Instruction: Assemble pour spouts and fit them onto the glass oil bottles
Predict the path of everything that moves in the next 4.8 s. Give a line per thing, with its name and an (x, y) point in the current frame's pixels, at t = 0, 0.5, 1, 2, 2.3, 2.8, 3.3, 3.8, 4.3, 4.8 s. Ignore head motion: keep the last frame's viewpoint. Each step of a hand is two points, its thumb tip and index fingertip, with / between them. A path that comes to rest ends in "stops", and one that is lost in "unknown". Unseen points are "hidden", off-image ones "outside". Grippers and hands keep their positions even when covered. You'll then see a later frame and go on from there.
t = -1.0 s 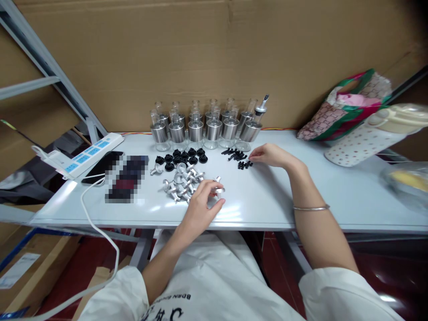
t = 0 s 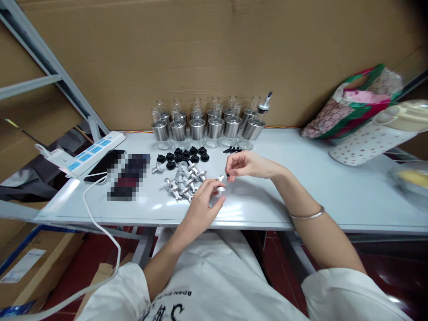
silver pour spout: (221, 185) (223, 185) (224, 186) (225, 185) (225, 184) (220, 184) (218, 162) (224, 164) (231, 167) (231, 170)
small black spout cap: (228, 175) (226, 176) (227, 178) (230, 177) (229, 176) (224, 172) (226, 169) (229, 167) (232, 164) hidden
silver pour spout: (201, 175) (201, 175) (201, 175) (201, 175) (201, 175) (201, 175) (201, 175) (201, 173) (215, 177) (218, 184)
left hand: (221, 196)/(226, 189) (223, 197)/(228, 190) (224, 198)/(231, 191) (226, 197)/(233, 188) (226, 197)/(232, 189) (221, 193)/(226, 185) (207, 188)/(197, 172) (208, 187)/(203, 172) (210, 187)/(207, 171) (213, 188)/(214, 186)
right hand: (227, 178)/(229, 175) (226, 179)/(227, 178) (228, 185)/(230, 177) (232, 178)/(221, 179) (231, 177)/(221, 179) (224, 176)/(215, 177) (210, 153)/(213, 156) (205, 174)/(202, 171) (219, 177)/(220, 178) (221, 183)/(223, 186)

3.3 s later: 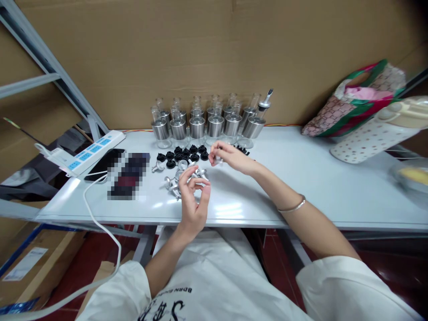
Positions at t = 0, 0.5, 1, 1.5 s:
silver pour spout: (218, 160) (224, 163) (231, 165) (231, 169)
silver pour spout: (202, 174) (201, 172) (214, 175) (217, 182)
left hand: (207, 187)/(196, 170) (208, 186)/(202, 171) (209, 186)/(206, 170) (213, 186)/(214, 185)
right hand: (210, 152)/(213, 154) (205, 172)/(202, 169) (219, 175)/(220, 177) (220, 181)/(223, 184)

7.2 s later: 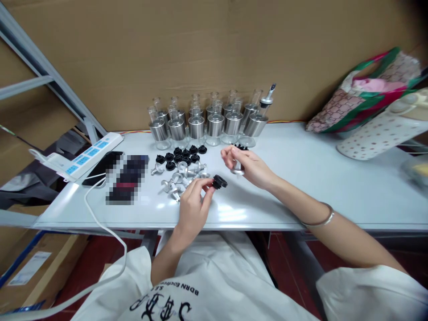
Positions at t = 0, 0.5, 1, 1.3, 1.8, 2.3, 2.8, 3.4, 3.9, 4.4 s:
silver pour spout: (237, 168) (233, 172) (229, 183) (228, 180) (227, 184) (223, 186) (225, 188) (220, 181) (222, 187) (220, 188)
small black spout cap: (238, 173) (241, 176) (244, 180) (242, 176) hidden hidden hidden hidden hidden hidden
black ribbed stopper: (219, 182) (220, 182) (221, 188) (221, 186) (220, 188) (216, 188) (216, 188) (220, 187) (222, 192) (219, 193)
left hand: (210, 187)/(214, 183) (212, 188)/(216, 183) (212, 190)/(218, 184) (220, 193)/(220, 184) (217, 194)/(219, 186) (214, 193)/(218, 185) (214, 192)/(218, 184) (215, 192)/(224, 183) (219, 195)/(225, 187) (218, 199)/(211, 188)
right hand: (231, 147)/(232, 168) (231, 156)/(234, 165) (227, 188)/(235, 184) (222, 183)/(228, 178) (227, 180)/(232, 187) (226, 185)/(227, 191) (229, 189)/(224, 189) (222, 190)/(219, 181) (224, 194)/(220, 186) (223, 199)/(218, 191)

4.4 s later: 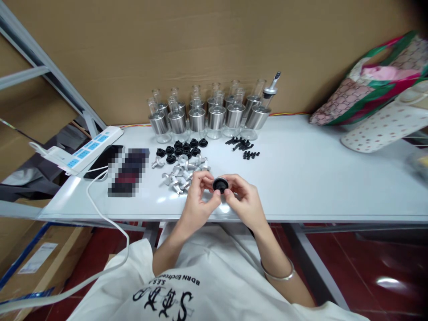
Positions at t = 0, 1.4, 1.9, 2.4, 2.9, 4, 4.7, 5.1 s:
silver pour spout: (221, 180) (221, 178) (222, 178) (220, 174) (219, 176) (222, 176) (221, 180) (210, 177)
black ribbed stopper: (220, 185) (221, 184) (222, 186) (221, 184) (219, 182) (223, 185) (220, 188) (207, 188)
left hand: (218, 191)/(212, 180) (217, 188)/(219, 177) (219, 191)/(222, 179) (218, 187)/(223, 178) (218, 185)/(220, 171) (225, 191)/(227, 174) (226, 195)/(226, 184) (215, 185)/(219, 184)
right hand: (223, 191)/(219, 183) (224, 190)/(221, 180) (226, 193)/(223, 184) (224, 189)/(223, 179) (219, 191)/(222, 177) (227, 190)/(229, 183) (235, 150)/(235, 149) (240, 151)/(237, 156)

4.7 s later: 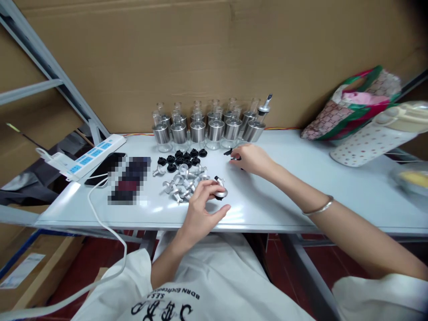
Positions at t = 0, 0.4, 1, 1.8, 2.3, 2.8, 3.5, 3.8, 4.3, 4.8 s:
silver pour spout: (220, 189) (210, 186) (215, 191) (214, 196) (219, 196) (221, 194) (223, 195) (224, 197) (223, 199) (222, 201)
small black spout cap: (217, 178) (211, 176) (216, 180) (221, 187) (225, 186) (228, 185) (231, 186) (232, 187) (230, 190) (230, 191)
black ribbed stopper: (219, 197) (207, 196) hidden hidden (211, 199) (212, 200) (215, 201) (215, 201) (213, 202) hidden
thin black spout lever: (234, 159) (234, 162) (226, 199) (226, 194) (227, 195) (230, 194) (234, 196) (234, 197) stops
left hand: (225, 204)/(225, 193) (215, 193)/(218, 193) (224, 199)/(224, 199) (225, 200)/(218, 190) (229, 204)/(220, 189) (228, 203)/(227, 188) (230, 206)/(230, 190) (230, 206)/(231, 192) (237, 211)/(227, 195) (232, 207)/(226, 197)
right hand: (233, 160)/(233, 159) (238, 162)/(236, 166) (234, 196)/(233, 202) (229, 193)/(226, 188) (230, 195)/(227, 188) (231, 194)/(228, 187) (235, 195)/(229, 187) (235, 195)/(228, 187) (234, 199)/(225, 189) (233, 202)/(223, 191)

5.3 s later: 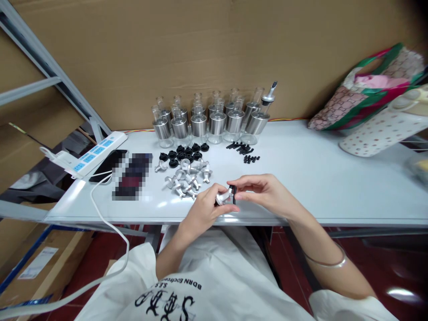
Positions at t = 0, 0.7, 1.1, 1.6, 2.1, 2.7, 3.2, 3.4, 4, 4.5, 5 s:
silver pour spout: (224, 197) (223, 200) (223, 202) (228, 207) (228, 210) (228, 208) (230, 208) (232, 207) (229, 205) (233, 197) (228, 191)
small black spout cap: (231, 187) (230, 190) (232, 191) (237, 199) (238, 200) (238, 199) (240, 200) (241, 200) (244, 200) (245, 189) hidden
black ribbed stopper: hidden hidden hidden hidden hidden hidden (223, 207) (224, 205) (220, 200) (223, 199) (227, 198)
thin black spout lever: (234, 195) (232, 198) (234, 197) (242, 206) (239, 208) (242, 206) (243, 210) (244, 210) (240, 208) (244, 198) (226, 184)
left hand: (239, 205)/(226, 197) (241, 208)/(223, 201) (234, 205)/(226, 203) (237, 211)/(231, 207) (247, 226)/(231, 209) (233, 210)/(231, 207) (238, 214)/(235, 206) (240, 214)/(236, 198) (245, 223)/(230, 190) (239, 216)/(234, 190) (240, 206)/(223, 197)
right hand: (233, 198)/(226, 188) (230, 200)/(227, 192) (236, 199)/(229, 193) (244, 204)/(235, 201) (242, 201)/(237, 203) (246, 206)/(236, 202) (249, 217)/(245, 211) (250, 217)/(248, 210) (246, 209)/(242, 205) (247, 191)/(240, 193) (238, 200)/(227, 190)

